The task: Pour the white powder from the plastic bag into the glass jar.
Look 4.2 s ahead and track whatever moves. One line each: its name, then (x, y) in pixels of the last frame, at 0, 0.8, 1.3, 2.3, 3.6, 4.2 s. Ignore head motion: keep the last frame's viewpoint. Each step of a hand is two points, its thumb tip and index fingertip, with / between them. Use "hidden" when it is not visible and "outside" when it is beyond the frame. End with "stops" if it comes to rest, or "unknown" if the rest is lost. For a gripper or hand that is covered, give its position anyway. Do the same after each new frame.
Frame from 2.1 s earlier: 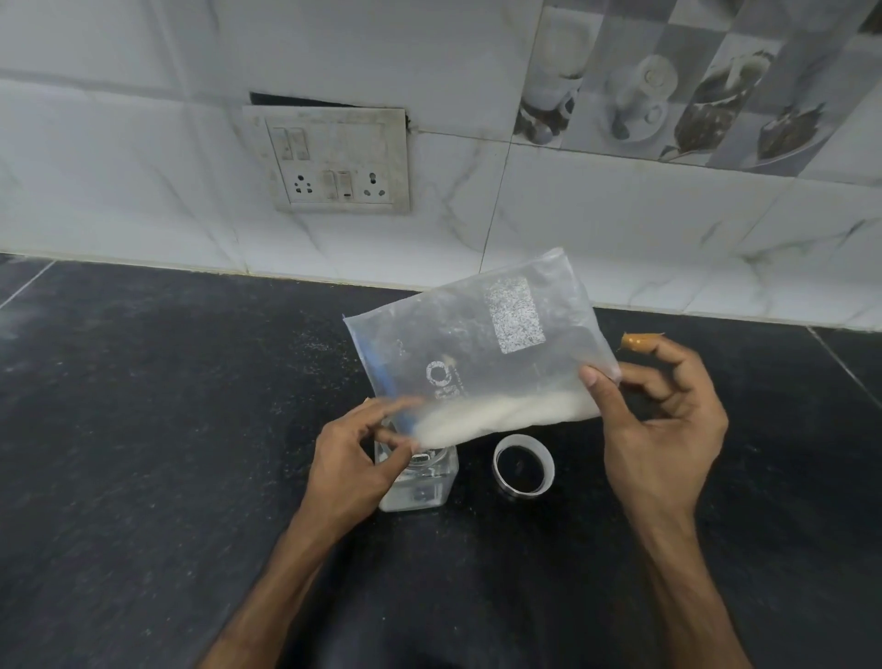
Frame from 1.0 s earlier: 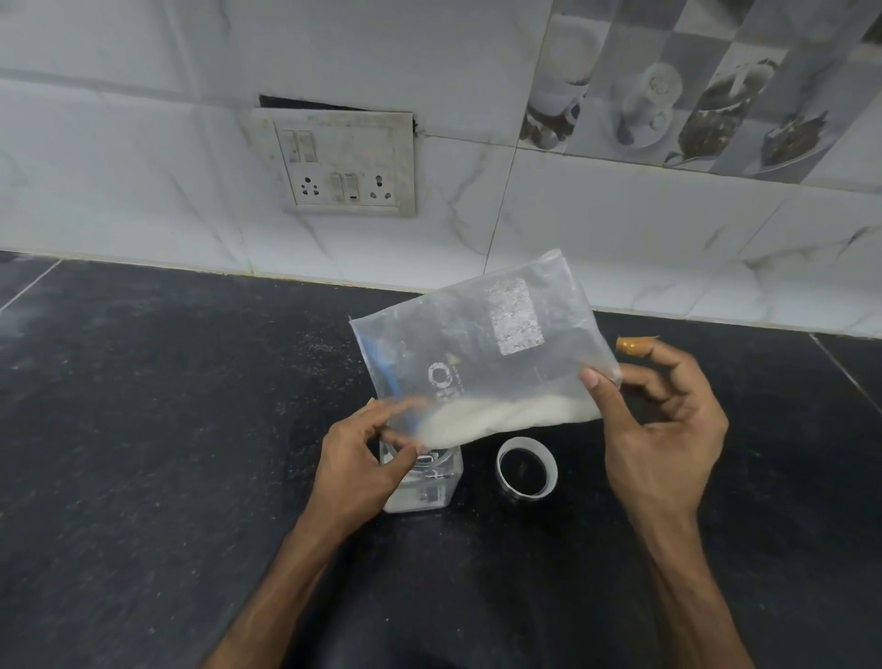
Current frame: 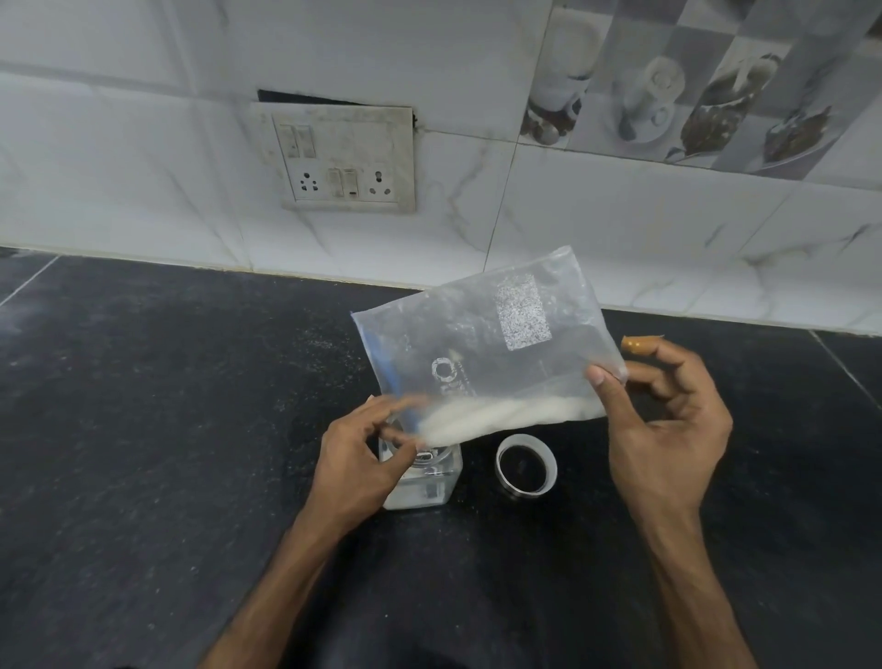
right hand: (586, 370)/(622, 343) (584, 372)/(627, 339) (584, 370)/(631, 336) (586, 368)/(628, 336) (597, 375)/(639, 355) (596, 398)/(585, 379)

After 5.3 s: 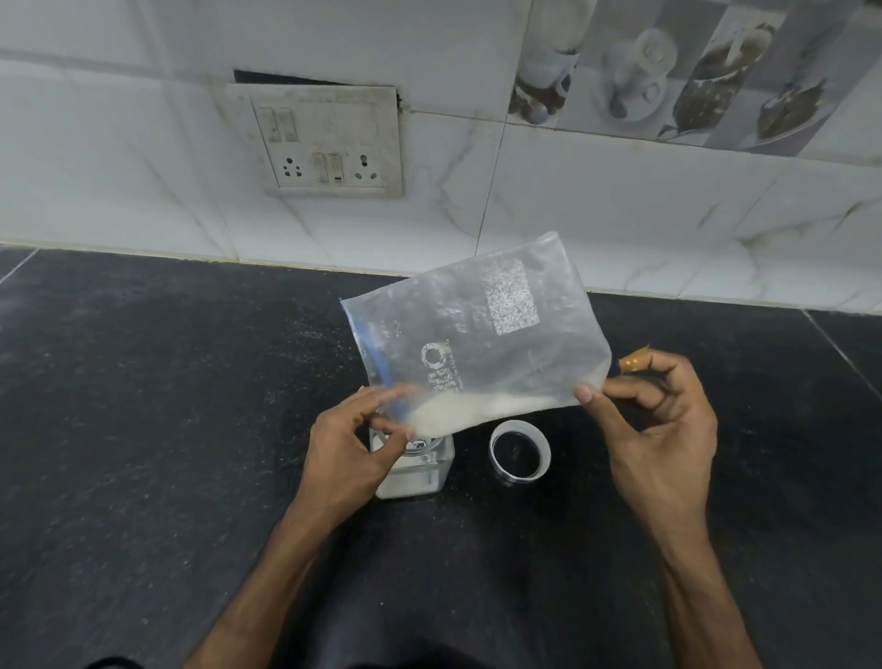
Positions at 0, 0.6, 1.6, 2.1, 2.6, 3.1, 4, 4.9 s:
right hand: (573, 388)/(624, 363) (568, 387)/(628, 367) (574, 387)/(620, 381) (559, 402)/(606, 357) (561, 395)/(621, 358) (568, 390)/(619, 366) (573, 367)/(629, 363) (574, 366)/(629, 365)

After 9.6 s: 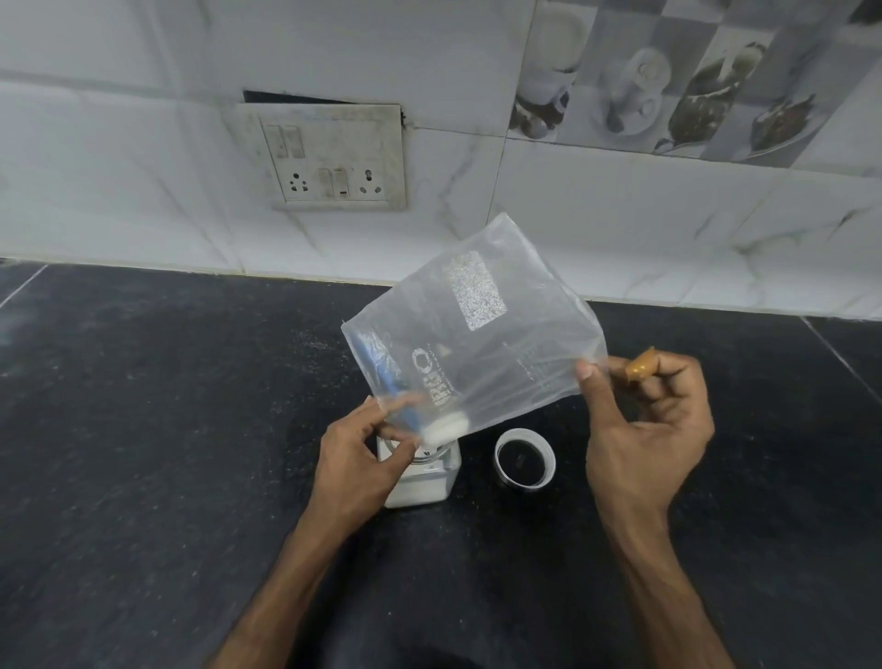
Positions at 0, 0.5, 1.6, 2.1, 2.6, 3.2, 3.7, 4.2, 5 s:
clear plastic zip bag with blue seal: (473, 334) (468, 333) (470, 333) (469, 334) (471, 334) (468, 339) (473, 333) (452, 345) (487, 336)
left hand: (418, 438)/(429, 395) (419, 439)/(428, 394) (417, 435)/(427, 388) (418, 437)/(419, 389) (417, 438)/(422, 391) (416, 438)/(423, 392) (419, 436)/(422, 390) (417, 439)/(423, 396) (401, 413)/(424, 367)
right hand: (579, 361)/(624, 368) (571, 363)/(615, 367) (577, 362)/(614, 368) (571, 364)/(607, 371) (571, 365)/(608, 373) (575, 364)/(607, 382) (583, 361)/(612, 378) (543, 378)/(568, 388) (594, 378)/(617, 385)

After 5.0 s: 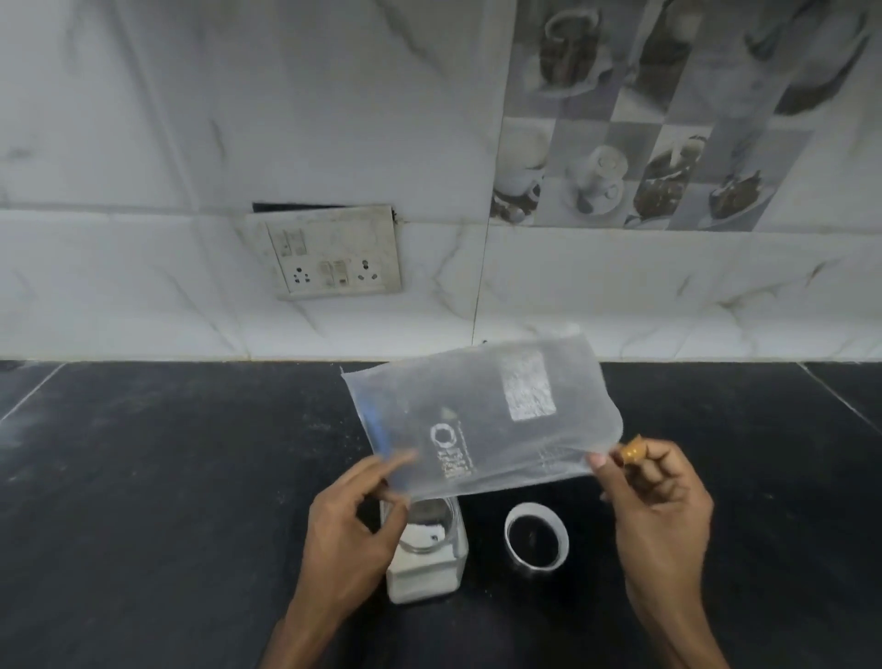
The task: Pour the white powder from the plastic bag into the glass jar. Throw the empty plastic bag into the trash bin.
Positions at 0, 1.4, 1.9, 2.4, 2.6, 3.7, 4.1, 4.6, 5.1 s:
clear plastic zip bag with blue seal: (482, 418) (429, 380) (417, 356) (388, 408) (406, 391) (358, 429) (141, 640) outside outside
left hand: (403, 500)/(423, 453) (351, 380)/(336, 326) (351, 381)/(343, 361) (364, 358)/(350, 338) (353, 360)/(331, 317) (336, 459)/(332, 460) (151, 663)/(116, 656) outside outside
right hand: (591, 453)/(613, 461) (507, 390)/(545, 343) (472, 404)/(486, 360) (410, 407)/(406, 395) (431, 385)/(425, 380) (384, 445)/(391, 426) (249, 654)/(241, 624) outside outside

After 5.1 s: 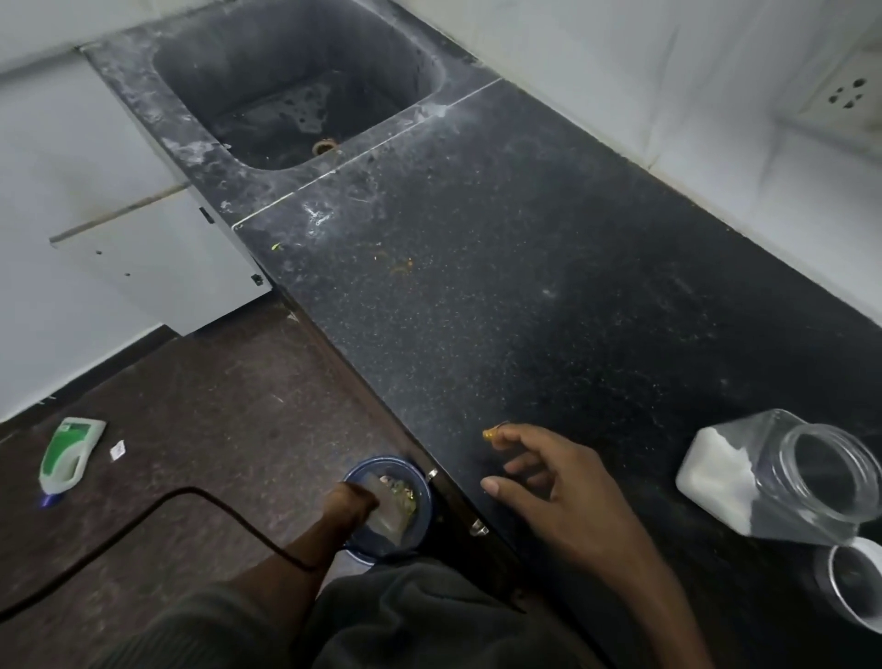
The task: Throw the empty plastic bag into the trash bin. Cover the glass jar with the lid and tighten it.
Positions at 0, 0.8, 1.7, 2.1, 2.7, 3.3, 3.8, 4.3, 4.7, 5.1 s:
clear plastic zip bag with blue seal: (387, 508) (409, 509) hidden hidden hidden hidden hidden hidden hidden hidden
round metal-rimmed jar lid: (854, 582) (854, 582) (854, 582) (845, 557) outside (861, 467) (854, 467) (843, 466) (861, 467) (875, 467)
left hand: (372, 505)/(371, 508) (341, 333)/(324, 320) outside (875, 564)/outside outside (868, 509)/(870, 377) (855, 506)/(872, 390) (870, 540)/(873, 370) (862, 529)/(860, 360) (869, 513)/(845, 364)
right hand: (486, 483)/(485, 432) (507, 466)/(509, 420) (844, 553)/outside (813, 529)/outside (867, 462)/outside (816, 453)/outside (809, 453)/(849, 454) (847, 403)/(878, 375) (807, 476)/outside (830, 448)/outside

